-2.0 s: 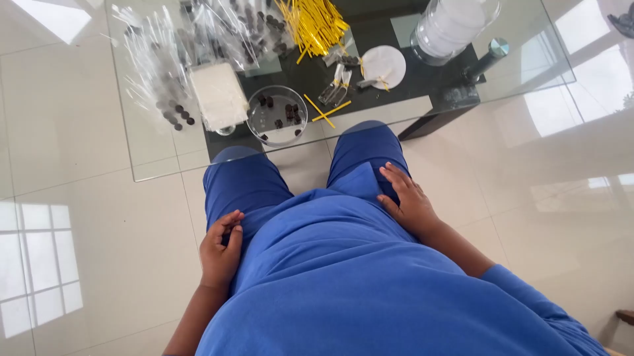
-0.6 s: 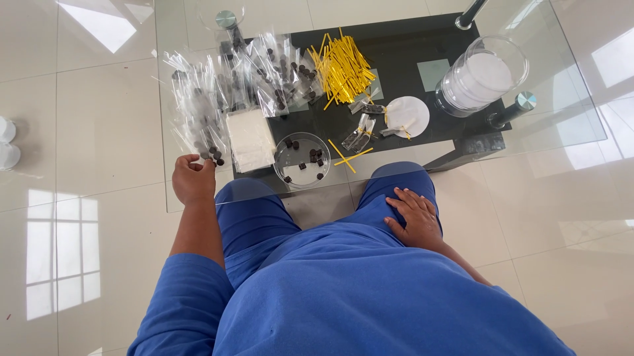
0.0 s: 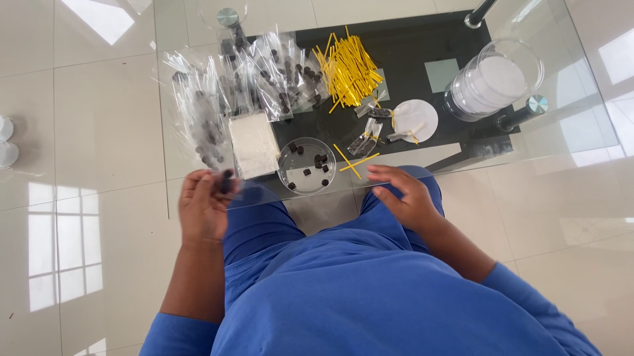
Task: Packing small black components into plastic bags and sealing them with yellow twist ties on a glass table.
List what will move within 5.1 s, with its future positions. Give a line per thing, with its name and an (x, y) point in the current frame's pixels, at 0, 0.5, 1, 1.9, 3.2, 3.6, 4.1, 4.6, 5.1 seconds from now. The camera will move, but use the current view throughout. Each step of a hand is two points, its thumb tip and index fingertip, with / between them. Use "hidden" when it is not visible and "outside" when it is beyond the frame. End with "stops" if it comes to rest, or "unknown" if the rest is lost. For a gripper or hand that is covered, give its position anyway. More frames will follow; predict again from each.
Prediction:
clear plastic bag of black components: (225, 180) (312, 200) (317, 202) (314, 205) (321, 210) (327, 211) (325, 213) (328, 213) (329, 207)
left hand: (209, 176)/(206, 174) (301, 194)/(305, 179) (319, 211)/(307, 175) (320, 217)/(302, 176) (319, 221)/(324, 186) (319, 214)/(324, 203) (315, 211)/(316, 200) (322, 217)/(325, 207) (320, 213)/(322, 199)
right hand: (374, 185)/(368, 171) (323, 202)/(329, 199) (326, 210)/(327, 204) (327, 203)/(324, 196) (332, 209)/(322, 193) (335, 212)/(323, 198) (337, 208)/(329, 201) (341, 209)/(331, 211) (336, 208)/(331, 199)

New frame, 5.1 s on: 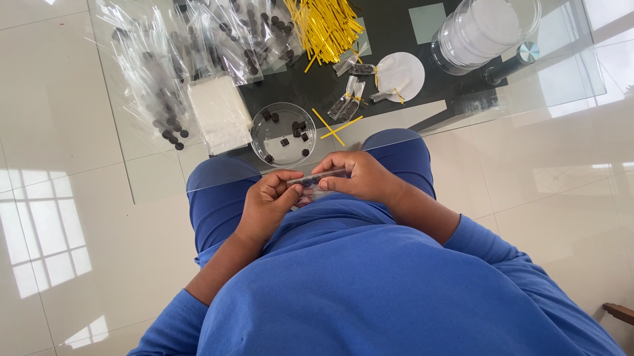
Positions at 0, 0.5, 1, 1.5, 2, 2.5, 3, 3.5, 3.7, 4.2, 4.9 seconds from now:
clear plastic bag of black components: (311, 182) (310, 185) (308, 184) (312, 178) (311, 191) (307, 183) (309, 180) (306, 181) (308, 182) (311, 201) (312, 188)
left hand: (303, 188)/(303, 173) (302, 195)/(303, 180) (298, 191)/(300, 179) (299, 192)/(298, 172) (305, 192)/(314, 189) (305, 185)/(315, 191) (309, 184)/(318, 194) (304, 179)/(315, 193) (309, 183)/(321, 192) (314, 198)/(321, 213) (317, 196)/(316, 190)
right hand: (319, 182)/(313, 173) (322, 183)/(315, 179) (326, 178)/(313, 180) (323, 179)/(317, 167) (314, 187)/(305, 188) (310, 186)/(312, 182) (313, 169)/(310, 176) (311, 184)/(315, 186) (312, 185)/(312, 188) (314, 201)/(306, 192) (318, 187)/(317, 185)

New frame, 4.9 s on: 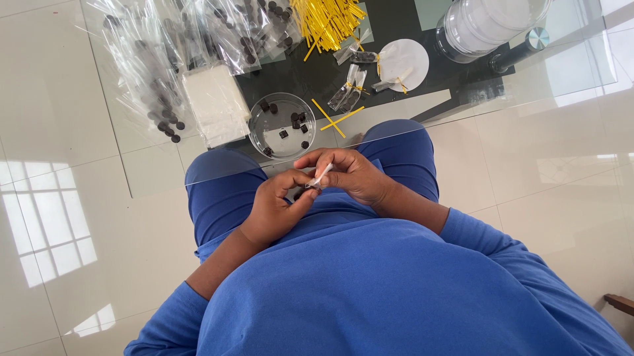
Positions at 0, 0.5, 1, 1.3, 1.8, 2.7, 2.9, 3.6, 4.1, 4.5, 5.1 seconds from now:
clear plastic bag of black components: (311, 183) (310, 176) (303, 187) (296, 180) (285, 175) (308, 180) (309, 181) (307, 179) (303, 190) (314, 196) (308, 180)
yellow twist tie: (342, 119) (342, 119) (340, 119) (349, 122) (360, 145) (302, 181) (306, 183) (294, 175) (298, 180) (309, 198) (310, 180)
left hand: (317, 191)/(316, 185) (310, 179)/(307, 179) (307, 189)/(306, 187) (298, 184)/(301, 186) (287, 172)/(288, 174) (306, 181)/(306, 177) (310, 184)/(310, 182) (301, 176)/(309, 182) (304, 179)/(306, 186) (312, 191)/(310, 179) (310, 184)/(308, 170)
right hand: (317, 182)/(316, 179) (310, 179)/(312, 177) (354, 128)/(343, 119) (361, 134)/(356, 120) (371, 142)/(373, 142) (308, 188)/(308, 182) (311, 190)/(310, 179) (307, 185)/(307, 175) (308, 191)/(301, 180) (311, 192)/(302, 186) (314, 174)/(318, 177)

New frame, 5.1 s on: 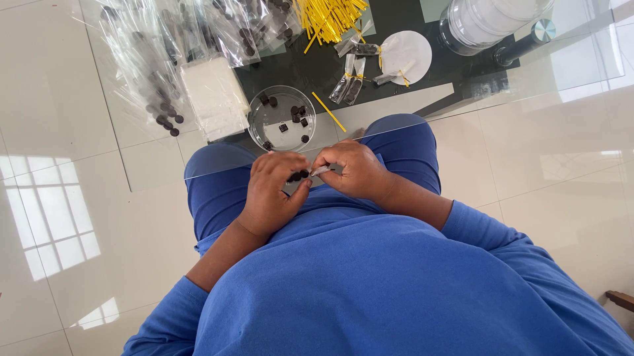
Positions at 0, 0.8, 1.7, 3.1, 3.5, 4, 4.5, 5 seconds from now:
clear plastic bag of black components: (308, 174) (303, 158) (308, 173) (320, 150) (370, 75) stops
clear plastic bag of black components: hidden hidden hidden hidden hidden hidden (150, 104) (151, 121)
yellow twist tie: (310, 174) (302, 166) (304, 165) (323, 142) (375, 63) stops
left hand: (310, 178)/(308, 164) (298, 165)/(294, 169) (309, 171)/(306, 174) (292, 158)/(294, 139) (263, 177)/(262, 160) (262, 188)/(266, 181) (162, 125)/(116, 113) (143, 131)/(138, 127)
right hand: (315, 169)/(318, 172) (308, 164)/(310, 163) (306, 160)/(309, 159) (326, 147)/(321, 144) (388, 54)/(377, 37) (370, 140)/(363, 132) (373, 163)/(365, 160) (377, 163)/(370, 160)

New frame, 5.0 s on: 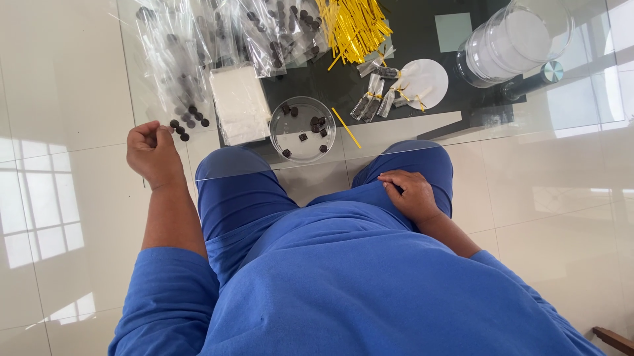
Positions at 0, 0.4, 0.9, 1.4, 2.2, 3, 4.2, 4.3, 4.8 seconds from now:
clear plastic bag of black components: (171, 121) (168, 137) (294, 144) (294, 154) (302, 150) (301, 149) (315, 171) stops
left hand: (162, 130)/(158, 126) (150, 140)/(144, 139) (289, 155)/(281, 135) (291, 147)/(288, 145) (299, 153)/(297, 140) (301, 154)/(302, 146) (318, 170)/(314, 162) stops
right hand: (386, 181)/(380, 178) (372, 182)/(366, 177) (309, 155)/(306, 126) (298, 177)/(296, 139) (310, 157)/(311, 146) (316, 155)/(312, 153) (316, 165)/(315, 162) (319, 164)/(319, 163) (317, 168)/(320, 166)

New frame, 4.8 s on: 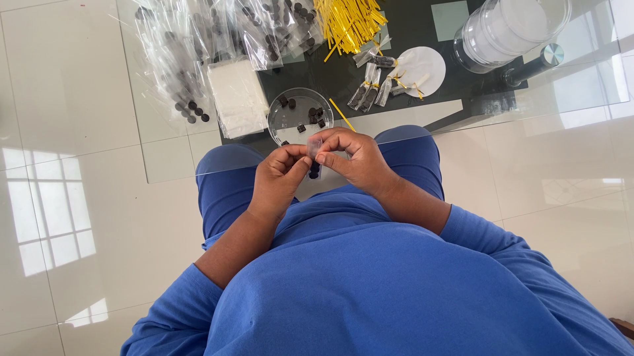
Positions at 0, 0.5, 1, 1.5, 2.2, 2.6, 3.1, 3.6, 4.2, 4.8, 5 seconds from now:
clear plastic bag of black components: (314, 159) (312, 160) (314, 166) (312, 162) (323, 172) (328, 187) (329, 187) (307, 169) (306, 166) (323, 172) (323, 173)
yellow twist tie: (344, 117) (344, 117) (344, 117) (344, 117) (344, 117) (344, 117) (344, 117) (344, 117) (363, 149) (306, 172) (307, 175)
left hand: (313, 159)/(314, 150) (306, 157)/(310, 154) (311, 166)/(312, 167) (304, 157)/(306, 156) (316, 170)/(327, 164) (327, 187)/(331, 186) (326, 183)/(338, 185) (304, 166)/(313, 167) (303, 164)/(312, 163) (321, 175)/(323, 175) (322, 177)/(324, 177)
right hand: (316, 156)/(319, 155) (316, 159)/(317, 158) (318, 169)/(320, 158) (308, 163)/(310, 155) (323, 164)/(326, 165) (330, 183)/(330, 183) (328, 183)/(327, 185) (350, 152)/(349, 126) (364, 147)/(369, 147) (320, 181)/(328, 179) (323, 183)/(330, 181)

